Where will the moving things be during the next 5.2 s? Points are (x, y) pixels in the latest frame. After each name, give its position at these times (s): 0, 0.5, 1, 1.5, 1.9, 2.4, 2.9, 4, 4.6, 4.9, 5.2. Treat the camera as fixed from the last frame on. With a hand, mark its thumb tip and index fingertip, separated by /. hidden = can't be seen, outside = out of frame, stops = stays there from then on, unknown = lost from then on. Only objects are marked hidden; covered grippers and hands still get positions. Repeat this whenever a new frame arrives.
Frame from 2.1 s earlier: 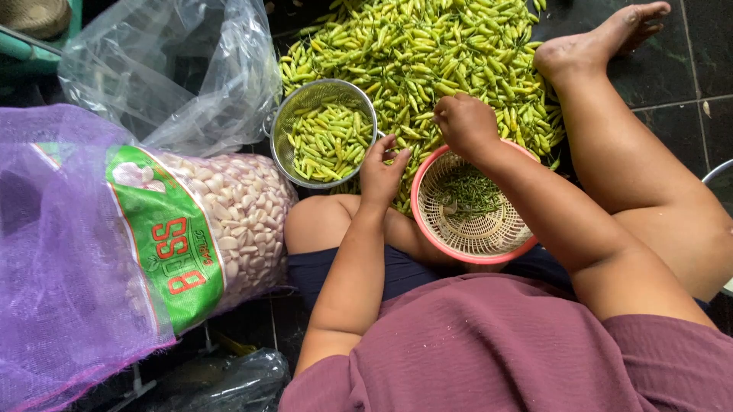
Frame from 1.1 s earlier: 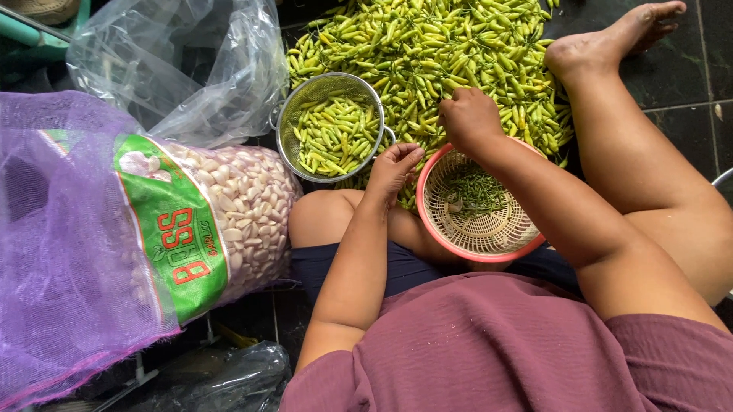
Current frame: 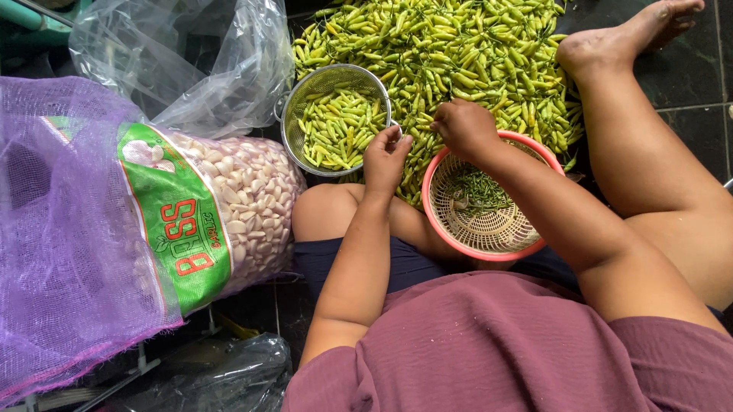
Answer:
green chili pepper: hidden hidden hidden hidden hidden (442, 147) (442, 171) hidden hidden hidden hidden
left hand: (413, 140)/(400, 128) (463, 162)/(465, 159) (409, 132)/(413, 130) (468, 180)/(465, 169) (392, 129)/(370, 102) (437, 139)/(433, 133) (446, 153)/(443, 154) (469, 193)/(467, 193) (452, 153)/(437, 137) (463, 183)/(456, 183) (394, 139)/(369, 119)
right hand: (435, 125)/(442, 122) (469, 174)/(483, 172) (460, 196)/(457, 181) (469, 163)/(469, 164) (476, 134)/(476, 129) (449, 157)/(453, 157) (474, 208)/(476, 205) (478, 176)/(481, 173) (467, 123)/(466, 125) (469, 168)/(475, 165) (463, 145)/(461, 143)

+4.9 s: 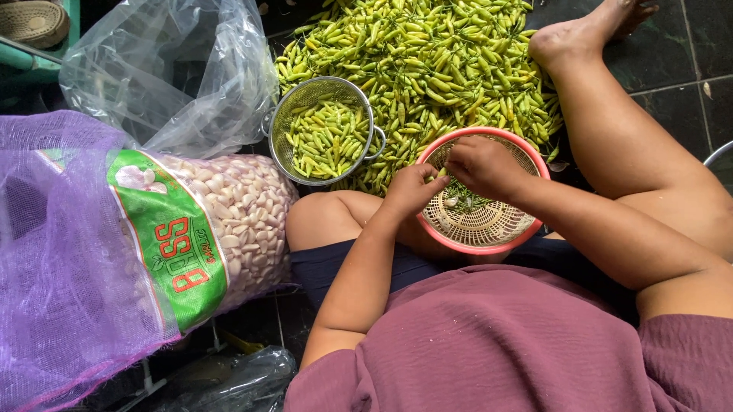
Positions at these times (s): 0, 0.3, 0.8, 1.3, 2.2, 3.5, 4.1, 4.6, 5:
left hand: (445, 182)/(439, 183) (375, 146)/(350, 128) (413, 149)/(397, 137) (407, 150)/(410, 151) (438, 175)/(433, 168) (408, 154)/(405, 146) (410, 151)/(401, 143) (397, 151)/(406, 144) (394, 143)/(392, 145)
right hand: (448, 167)/(454, 164) (442, 146)/(441, 144) (425, 136)/(428, 136) (445, 167)/(451, 163) (440, 167)/(443, 162) (448, 161)/(447, 160) (413, 145)/(421, 142) (453, 154)/(461, 155) (423, 126)/(431, 121)

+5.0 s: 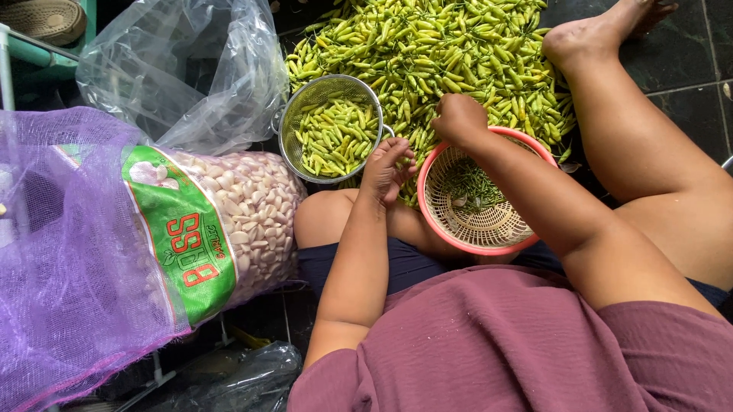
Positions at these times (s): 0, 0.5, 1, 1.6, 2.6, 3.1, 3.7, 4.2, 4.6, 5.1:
green chili pepper: hidden hidden (441, 94) (433, 150) hidden hidden hidden hidden hidden hidden
left hand: (404, 141)/(402, 142) (449, 184)/(445, 180) (384, 140)/(373, 126) (425, 148)/(422, 148) (432, 151)/(428, 142) (440, 167)/(437, 164) (406, 143)/(392, 126) (430, 155)/(432, 149) (433, 167)/(437, 163) (419, 139)/(412, 137)
right hand: (434, 123)/(442, 118) (458, 163)/(463, 158) (449, 116)/(448, 113) (443, 157)/(447, 160) (424, 139)/(426, 138) (468, 160)/(460, 156) (448, 86)/(453, 85) (428, 144)/(427, 141) (467, 150)/(466, 148) (435, 147)/(439, 147)

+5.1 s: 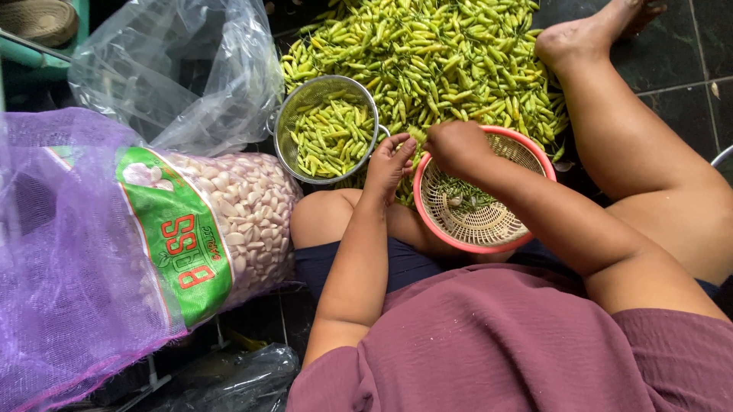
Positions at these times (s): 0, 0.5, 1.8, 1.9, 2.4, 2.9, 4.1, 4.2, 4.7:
green chili pepper: (417, 135) (396, 147) hidden hidden hidden hidden hidden hidden hidden
left hand: (414, 140)/(407, 138) (386, 135)/(390, 138) (369, 139)/(343, 116) (379, 140)/(362, 120) (441, 165)/(434, 162) (406, 153)/(415, 153) (398, 147)/(399, 142) (411, 147)/(406, 144) (440, 180)/(438, 172)
right hand: (431, 148)/(434, 148) (462, 135)/(465, 135) (441, 133)/(443, 127) (431, 130)/(433, 123) (438, 170)/(448, 174) (467, 101)/(472, 103) (454, 119)/(454, 119) (446, 117)/(446, 113) (452, 172)/(456, 167)

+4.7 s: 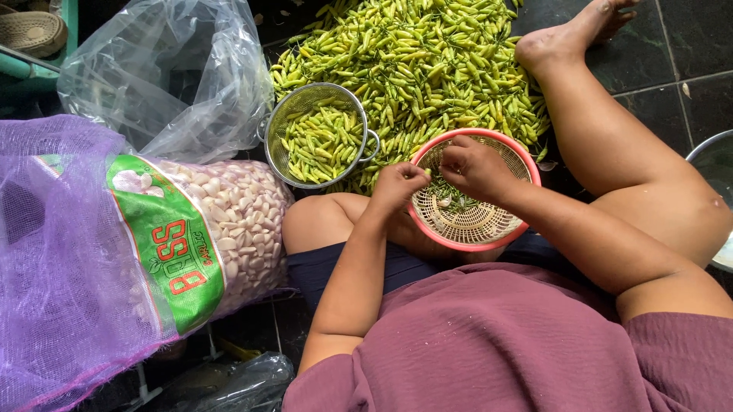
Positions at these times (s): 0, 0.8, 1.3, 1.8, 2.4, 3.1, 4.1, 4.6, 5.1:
green chili pepper: hidden hidden (427, 158) (408, 165) hidden hidden hidden hidden hidden
left hand: (431, 181)/(428, 174) (403, 159)/(397, 144) (433, 167)/(430, 155) (405, 154)/(411, 146) (422, 155)/(424, 159) (371, 140)/(349, 124) (411, 154)/(405, 150) (417, 145)/(409, 136) (436, 161)/(432, 160)
right hand: (442, 174)/(446, 168) (459, 98)/(455, 98) (431, 153)/(434, 151) (445, 124)/(451, 114) (438, 173)/(436, 171) (430, 120)/(438, 119) (445, 111)/(453, 98) (428, 146)/(432, 148) (439, 152)/(438, 149)

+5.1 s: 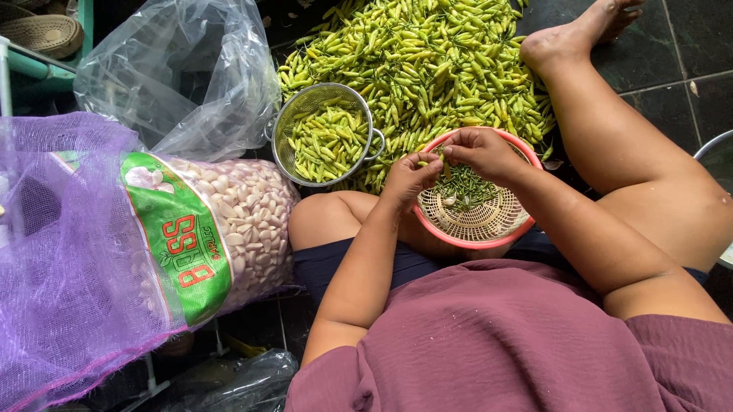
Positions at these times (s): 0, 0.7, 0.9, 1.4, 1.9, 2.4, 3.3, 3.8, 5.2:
green chili pepper: hidden hidden hidden hidden hidden (414, 146) (417, 147) (426, 154) (438, 166)
left hand: (441, 162)/(437, 160) (448, 173)/(444, 165) (449, 183)/(450, 175) (380, 147)/(370, 134) (390, 151)/(381, 140) (423, 157)/(423, 144) (416, 152)/(417, 142) (429, 157)/(429, 147) (439, 171)/(440, 157)
right hand: (444, 152)/(443, 149) (448, 159)/(452, 152) (461, 162)/(460, 161) (415, 130)/(427, 127) (390, 116)/(394, 115) (420, 144)/(421, 142) (429, 140)/(428, 132) (441, 146)/(440, 142) (462, 147)/(470, 148)

